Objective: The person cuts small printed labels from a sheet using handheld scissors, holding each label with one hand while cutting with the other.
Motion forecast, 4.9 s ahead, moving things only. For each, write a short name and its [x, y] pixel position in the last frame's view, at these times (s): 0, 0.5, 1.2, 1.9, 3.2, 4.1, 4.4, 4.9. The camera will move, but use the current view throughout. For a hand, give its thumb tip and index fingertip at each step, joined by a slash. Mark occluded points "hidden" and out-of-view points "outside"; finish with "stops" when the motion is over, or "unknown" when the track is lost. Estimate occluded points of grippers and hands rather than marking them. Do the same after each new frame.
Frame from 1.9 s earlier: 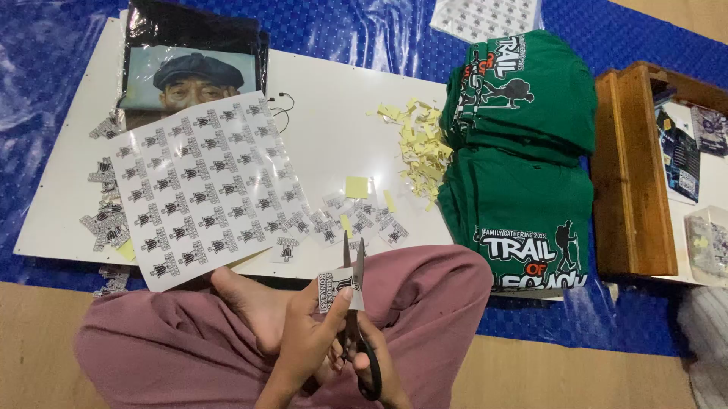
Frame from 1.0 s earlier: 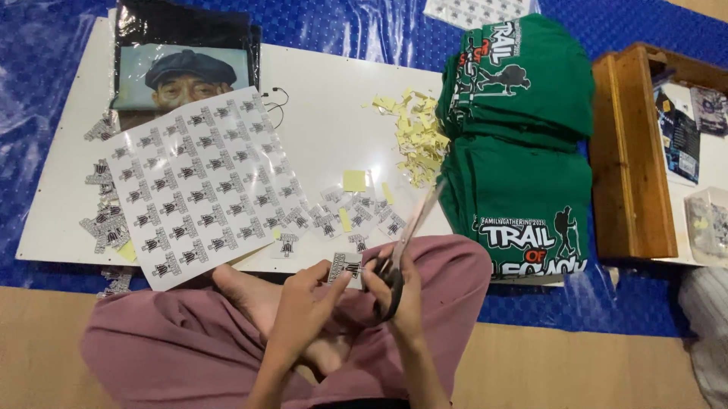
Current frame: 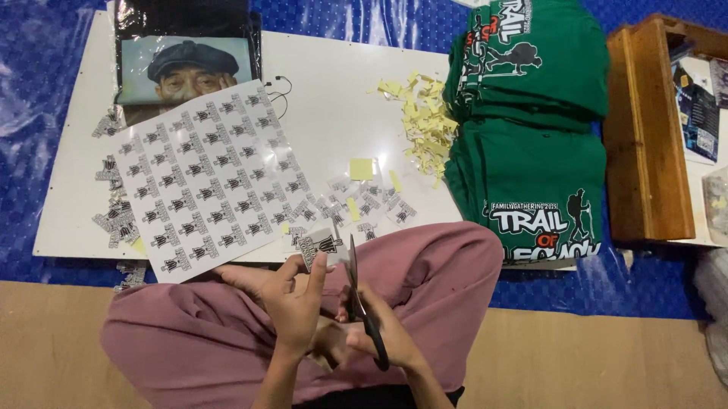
black-handled scissors: [356, 295] [359, 298] [360, 295] [358, 295] [358, 294] [357, 294] [355, 295] [381, 251]
small printed label: [322, 249] [330, 255] [331, 254] [334, 257] [336, 260] [335, 260] [324, 250] [347, 286]
left hand: [320, 255]/[324, 279] [334, 263]/[326, 280] [334, 262]/[327, 285] [337, 264]/[317, 296] [339, 267]/[320, 298] [337, 266]/[339, 276] [318, 259]/[323, 262] [344, 283]/[328, 293]
right hand: [348, 337]/[342, 303] [352, 337]/[343, 303] [359, 329]/[350, 312] [370, 333]/[341, 308] [369, 332]/[347, 313] [373, 338]/[336, 297] [350, 324]/[340, 304] [353, 282]/[366, 268]

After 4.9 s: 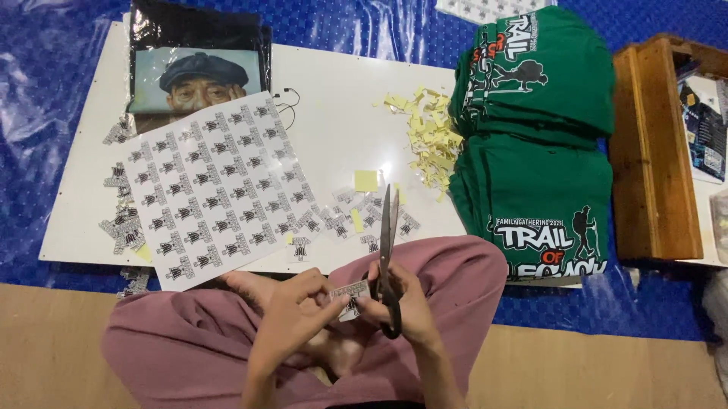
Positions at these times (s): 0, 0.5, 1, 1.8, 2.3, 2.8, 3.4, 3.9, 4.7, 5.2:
black-handled scissors: [386, 266] [385, 275] [364, 320] [368, 327] [375, 320] [417, 266] [367, 313] stops
small printed label: [350, 300] [345, 259] [354, 271] [362, 285] [343, 274] [371, 284] [341, 253] [361, 273] [369, 274] [368, 275]
left hand: [348, 298]/[331, 307] [334, 274]/[332, 290] [338, 287]/[333, 297] [345, 300]/[337, 312] [325, 288]/[324, 305] [349, 292]/[346, 301] [317, 269]/[322, 277] [337, 282]/[337, 294] [344, 289]/[344, 295] [345, 290]/[345, 300]
right hand: [356, 296]/[370, 282] [367, 345]/[364, 295] [393, 371]/[355, 336] [409, 372]/[363, 354] [390, 368]/[370, 337] [380, 286]/[395, 273] [378, 364]/[352, 319] [375, 373]/[355, 336] [380, 376]/[349, 314] [380, 379]/[351, 307]

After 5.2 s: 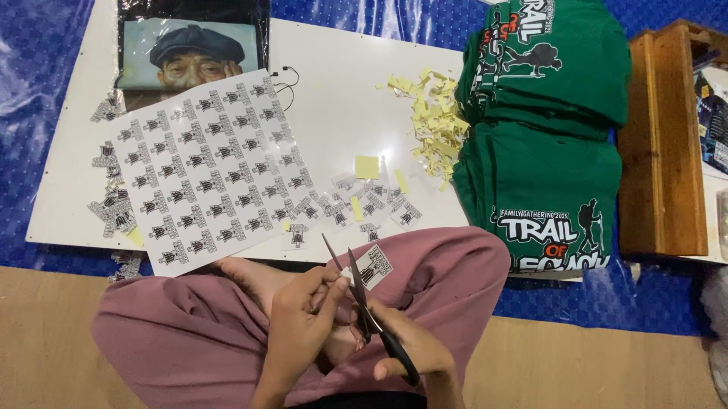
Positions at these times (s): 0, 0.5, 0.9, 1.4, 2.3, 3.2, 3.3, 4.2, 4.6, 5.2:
small printed label: [370, 267] [368, 266] [369, 266] [368, 264] [366, 262] [369, 264] [368, 264] [361, 264] [357, 264] [353, 264]
left hand: [345, 282]/[345, 293] [344, 284]/[344, 291] [347, 282]/[346, 298] [345, 281]/[346, 297] [348, 284]/[350, 294] [351, 287]/[352, 302] [352, 287]/[354, 302] [354, 292]/[339, 316] [353, 290]/[342, 315] [353, 289]/[353, 302]
right hand: [381, 375]/[350, 299] [387, 365]/[348, 301] [392, 366]/[346, 299] [395, 358]/[353, 327] [394, 359]/[354, 294] [407, 366]/[352, 297] [405, 363]/[349, 291] [368, 331]/[344, 294] [399, 361]/[345, 294] [395, 363]/[347, 291]

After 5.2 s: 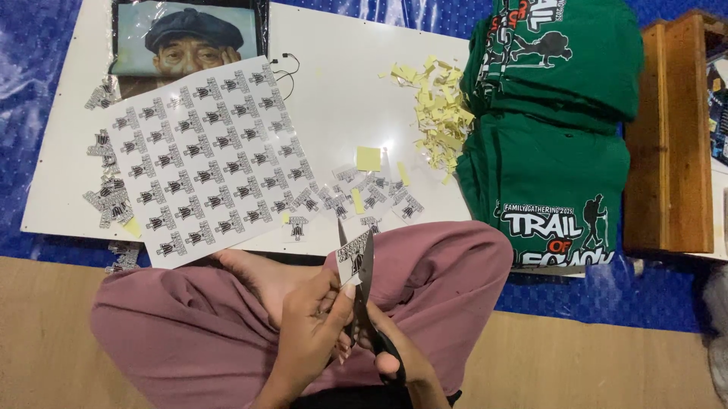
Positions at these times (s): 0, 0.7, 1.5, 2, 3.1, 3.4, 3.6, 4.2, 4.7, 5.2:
black-handled scissors: [361, 303] [358, 304] [410, 244] [382, 245] [415, 252] [389, 291] [365, 310] [362, 312] [363, 317] [366, 317]
small printed label: [353, 260] [352, 264] [344, 249] [322, 248] [360, 262] [340, 255] [343, 262] [333, 270] [342, 264] [350, 267]
left hand: [352, 287]/[353, 299] [351, 299]/[343, 287] [339, 267]/[341, 290] [329, 254]/[342, 250] [352, 260]/[357, 267] [333, 258]/[326, 246] [340, 257]/[330, 235] [324, 277]/[304, 225] [336, 276]/[332, 295] [345, 281]/[344, 294]
right hand: [395, 363]/[346, 287] [382, 359]/[335, 289] [353, 268]/[379, 255] [350, 282]/[367, 266] [368, 277]/[389, 260] [383, 344]/[366, 277] [373, 374]/[346, 319] [377, 365]/[347, 327] [385, 374]/[340, 294] [389, 379]/[346, 290]

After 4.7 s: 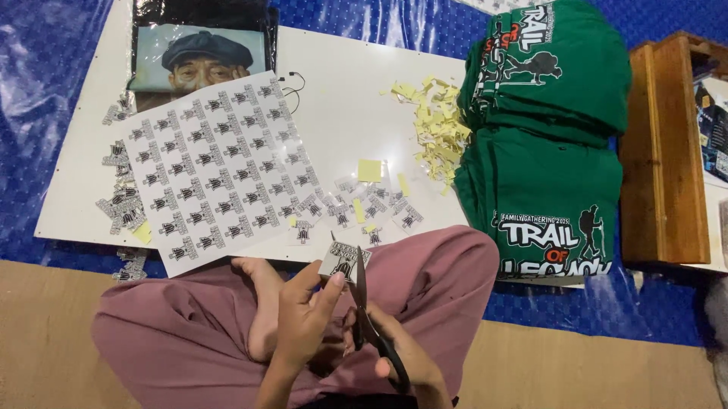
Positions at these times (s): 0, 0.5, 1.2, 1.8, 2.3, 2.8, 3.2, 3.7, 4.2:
left hand: [338, 275]/[334, 295] [346, 280]/[345, 293] [348, 277]/[353, 283] [346, 277]/[356, 276] [345, 275]/[350, 287] [347, 278]/[347, 299] [348, 280]/[359, 271] stops
right hand: [384, 366]/[341, 293] [387, 371]/[347, 290] [390, 358]/[339, 301] [390, 354]/[338, 297] [386, 352]/[337, 321] [394, 349]/[334, 286] [396, 352]/[331, 309] [389, 347]/[325, 293] [380, 342]/[335, 271]

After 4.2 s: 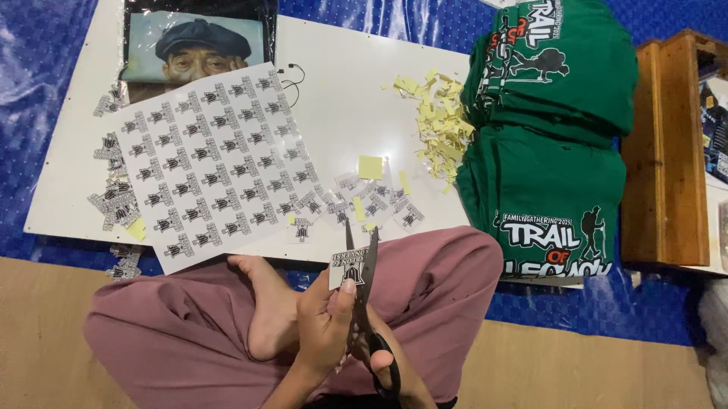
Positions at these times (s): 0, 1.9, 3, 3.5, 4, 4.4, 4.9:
black-handled scissors: [361, 309] [365, 307] [359, 308] [358, 307] [354, 316] [418, 260] [398, 254]
small printed label: [348, 268] [352, 276] [345, 280] [345, 281] [326, 265] [342, 271] [352, 252]
left hand: [348, 283]/[359, 268] [353, 288]/[358, 269] [344, 283]/[353, 271] [343, 283]/[352, 269] [324, 271]/[336, 265] [335, 273]/[329, 279] [346, 261]/[323, 283]
right hand: [386, 354]/[337, 275] [388, 356]/[341, 285] [387, 358]/[326, 307] [382, 358]/[331, 314] [369, 365]/[346, 310] [377, 287]/[391, 271] [368, 272]/[381, 261]

